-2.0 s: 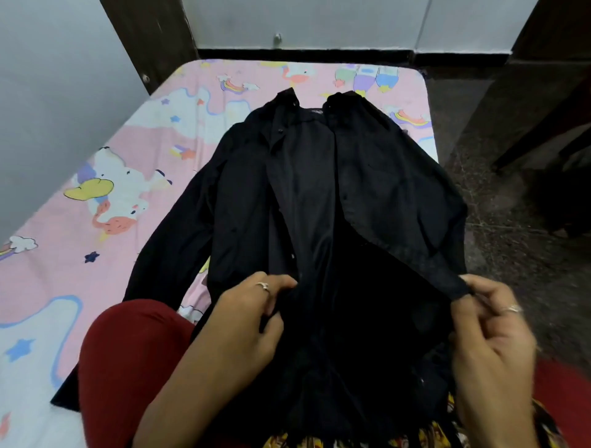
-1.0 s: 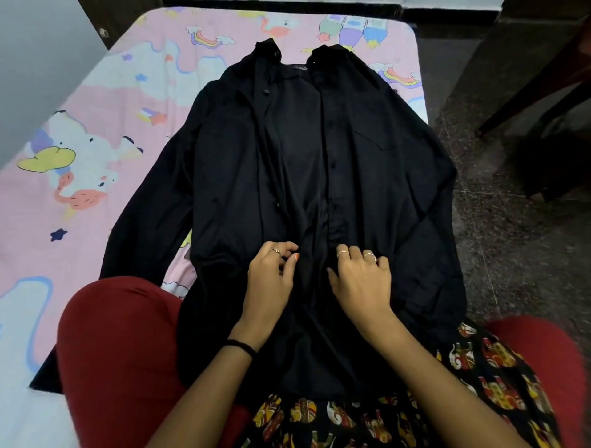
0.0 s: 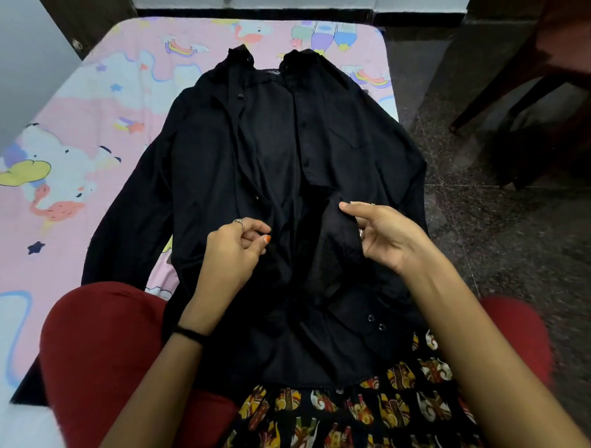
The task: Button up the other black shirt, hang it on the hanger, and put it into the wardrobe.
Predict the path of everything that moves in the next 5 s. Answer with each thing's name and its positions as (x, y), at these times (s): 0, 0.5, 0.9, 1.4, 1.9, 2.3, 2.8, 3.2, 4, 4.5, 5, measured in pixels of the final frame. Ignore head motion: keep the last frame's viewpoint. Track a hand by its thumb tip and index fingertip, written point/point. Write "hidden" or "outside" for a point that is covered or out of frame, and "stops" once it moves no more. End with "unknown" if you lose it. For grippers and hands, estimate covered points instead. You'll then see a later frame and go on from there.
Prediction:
black button-up shirt: (286, 203) (292, 203) (296, 204) (296, 199) (295, 199) (295, 199) (294, 199) (294, 197) (293, 198) (295, 197) (298, 198)
left hand: (264, 236)/(268, 232) (291, 232)/(296, 226) (308, 222)/(314, 240) (313, 229)/(314, 232) (308, 229)/(309, 232) (309, 225)/(311, 229) (305, 227)/(309, 222) (302, 228)/(305, 217) (303, 224)/(305, 219) (303, 226)/(308, 225) (302, 233)/(302, 229)
right hand: (337, 209)/(338, 206) (345, 231)/(333, 222) (318, 244)/(312, 240) (320, 224)/(320, 230) (314, 229)/(319, 236) (316, 230)/(317, 226) (321, 224)/(321, 227) (311, 227)/(312, 225) (315, 220)/(308, 221) (311, 231)/(312, 231) (311, 239)/(310, 239)

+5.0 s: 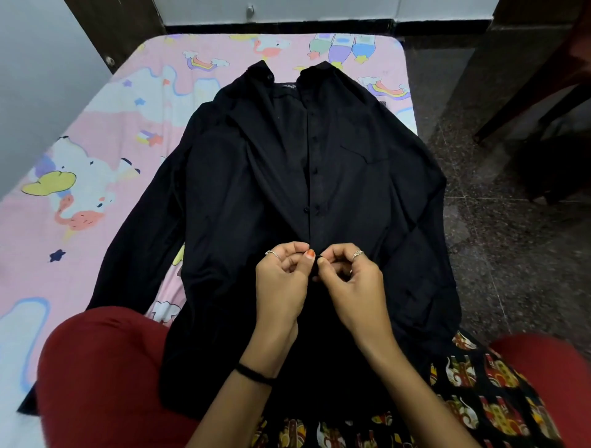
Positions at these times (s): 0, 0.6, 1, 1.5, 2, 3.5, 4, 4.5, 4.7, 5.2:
black button-up shirt: (307, 217) (298, 230) (297, 229) (295, 235) (297, 233) (287, 236) (290, 238) (285, 259) (288, 262) (288, 254)
left hand: (311, 253)/(311, 249) (279, 332)/(251, 281) (194, 368)/(212, 334) (132, 326)/(149, 295) (161, 334)/(172, 305) (112, 330)/(134, 264) (152, 291)/(169, 261) (49, 404)/(83, 376) (91, 370)/(131, 307) (151, 261)/(127, 307)
right hand: (320, 260)/(318, 260) (349, 330)/(359, 299) (371, 356)/(366, 321) (478, 299)/(475, 256) (364, 353)/(373, 311) (469, 341)/(442, 280) (440, 312)/(421, 276) (406, 337)/(400, 330) (388, 352)/(373, 331) (394, 261)/(388, 279)

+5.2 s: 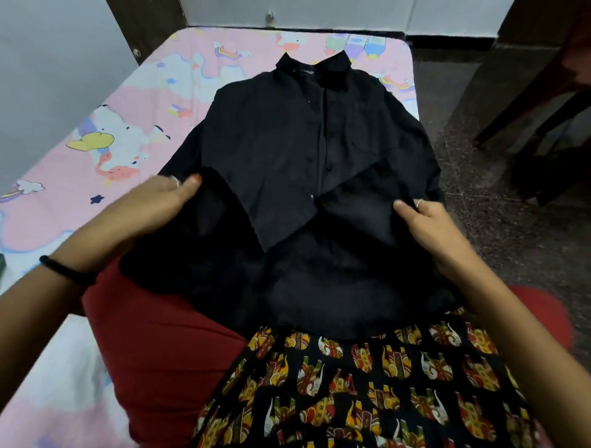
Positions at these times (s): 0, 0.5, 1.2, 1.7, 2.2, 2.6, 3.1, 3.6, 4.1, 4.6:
black button-up shirt: (305, 189) (305, 195) (307, 192) (310, 226) (310, 233) (308, 237) (311, 234) stops
left hand: (199, 174)/(179, 207) (245, 302)/(237, 295) (231, 295)/(249, 300) (259, 379)/(248, 372) (316, 240)/(309, 246) (313, 253)/(311, 251) (320, 250)/(317, 248) (324, 248)/(325, 246) (322, 246)/(324, 242) (319, 248)/(322, 240)
right hand: (392, 200)/(386, 218) (352, 317)/(342, 290) (394, 281)/(357, 278) (402, 398)/(382, 377) (340, 254)/(335, 249) (319, 251)/(336, 246) (337, 249)/(336, 247) (326, 246)/(329, 249) (331, 244)/(325, 246) (324, 249)/(324, 251)

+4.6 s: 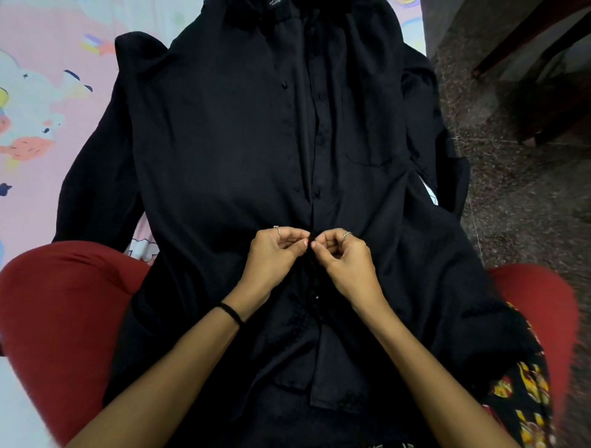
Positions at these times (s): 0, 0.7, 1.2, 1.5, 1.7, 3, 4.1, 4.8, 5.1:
black button-up shirt: (295, 222) (296, 219) (296, 214) (294, 214) (294, 212) (296, 205) (293, 205) (294, 206) (294, 197)
left hand: (307, 241)/(310, 232) (312, 236)/(313, 232) (303, 227)/(305, 228) (303, 188)/(307, 178) (300, 191)/(298, 187) (308, 181)/(305, 183) (298, 184)/(305, 188) (298, 191)/(307, 203) (297, 176)/(287, 168)
right hand: (314, 241)/(314, 245) (319, 239)/(318, 241) (319, 198)/(326, 205) (303, 202)/(326, 189) (300, 206)/(327, 187) (320, 177)/(325, 179) (304, 189)/(307, 188) (324, 194)/(313, 206) (319, 167)/(318, 162)

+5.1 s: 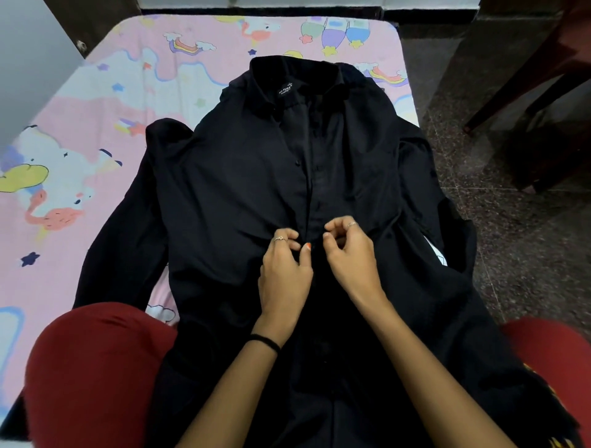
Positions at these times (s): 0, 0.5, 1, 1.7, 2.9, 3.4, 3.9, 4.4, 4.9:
black button-up shirt: (305, 261) (303, 250) (304, 249) (299, 248) (298, 246) (300, 256) (301, 268) (309, 330) (306, 344)
left hand: (307, 242)/(297, 234) (289, 207)/(290, 209) (302, 208)/(292, 210) (299, 217)/(303, 210) (299, 211)/(280, 199) (229, 256)/(163, 248) (233, 281)/(225, 240) (216, 412)/(230, 393) (235, 354)/(202, 324)
right hand: (328, 232)/(326, 228) (296, 204)/(322, 204) (326, 210)/(328, 215) (303, 209)/(306, 208) (316, 210)/(312, 211) (391, 260)/(426, 231) (383, 304)/(360, 259) (469, 426)/(453, 441) (366, 324)/(390, 324)

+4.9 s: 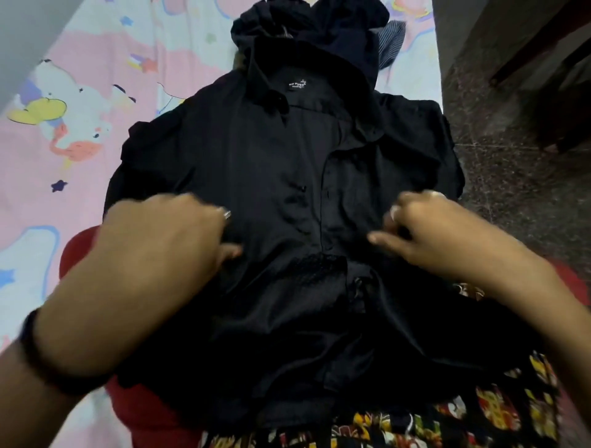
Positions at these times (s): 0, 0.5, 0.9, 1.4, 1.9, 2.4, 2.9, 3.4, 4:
black button-up shirt: (309, 254) (308, 245) (308, 238) (307, 235) stops
left hand: (246, 247)/(217, 227) (301, 194)/(298, 184) (301, 189)/(304, 187) (310, 182)/(316, 173) (315, 181)/(319, 180) (309, 180)/(313, 180) (303, 184)/(309, 176) stops
right hand: (365, 235)/(387, 239) (320, 197)/(336, 184) (336, 181)/(335, 183) (321, 180)/(325, 179) (319, 181)/(325, 182) (318, 179)/(322, 188) (312, 179)/(322, 187) (310, 183)/(314, 183) (312, 187)/(309, 189)

